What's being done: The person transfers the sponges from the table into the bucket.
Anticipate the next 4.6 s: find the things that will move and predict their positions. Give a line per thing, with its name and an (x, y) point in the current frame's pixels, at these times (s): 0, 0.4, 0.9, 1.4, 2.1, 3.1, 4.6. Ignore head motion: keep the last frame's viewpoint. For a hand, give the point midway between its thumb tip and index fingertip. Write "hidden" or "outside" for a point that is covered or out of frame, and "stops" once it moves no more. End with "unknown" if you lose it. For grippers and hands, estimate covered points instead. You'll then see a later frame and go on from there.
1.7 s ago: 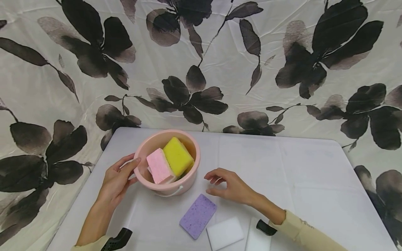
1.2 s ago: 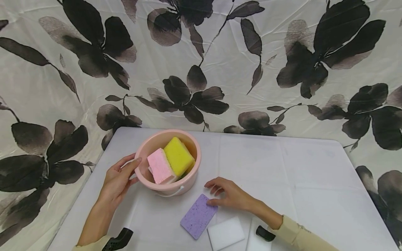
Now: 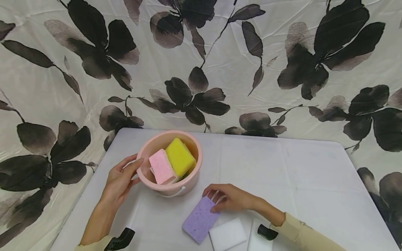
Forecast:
purple sponge: (201, 220) (202, 214) (204, 204) (198, 189) (184, 167) (165, 149) (165, 151)
right hand: (202, 202) (201, 196) (205, 184) (202, 169) (191, 150) (172, 136) (186, 145)

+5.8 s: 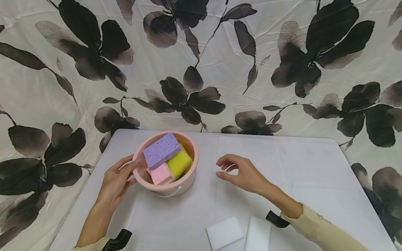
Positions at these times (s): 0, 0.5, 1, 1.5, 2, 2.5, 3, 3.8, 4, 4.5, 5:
white sponge: (225, 234) (225, 234) (225, 234) (225, 233) (226, 235) (221, 228) (215, 219) (199, 197) (193, 190) (182, 174) (174, 168)
right hand: (211, 169) (217, 188) (220, 208) (223, 225) (226, 224) (225, 216) (218, 206) (203, 184) (198, 177) (187, 163) (177, 158)

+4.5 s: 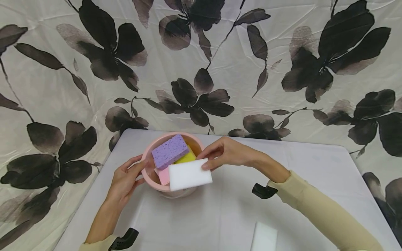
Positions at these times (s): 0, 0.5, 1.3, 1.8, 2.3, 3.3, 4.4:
white sponge: (190, 175) (182, 168) (179, 169) stops
right hand: (196, 164) (186, 158) (183, 155) (195, 155) (213, 166) (244, 205) (255, 227)

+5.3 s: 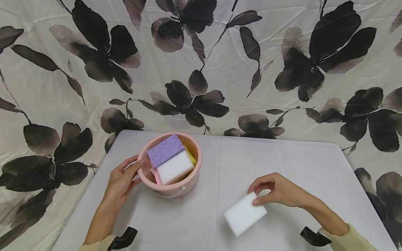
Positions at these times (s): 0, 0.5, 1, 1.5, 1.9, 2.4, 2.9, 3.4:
white sponge: (246, 214) (233, 193) (213, 175) (194, 165) (176, 167) (170, 167) stops
right hand: (246, 197) (235, 178) (217, 161) (199, 153) (182, 153) (171, 155) (177, 149) (196, 149)

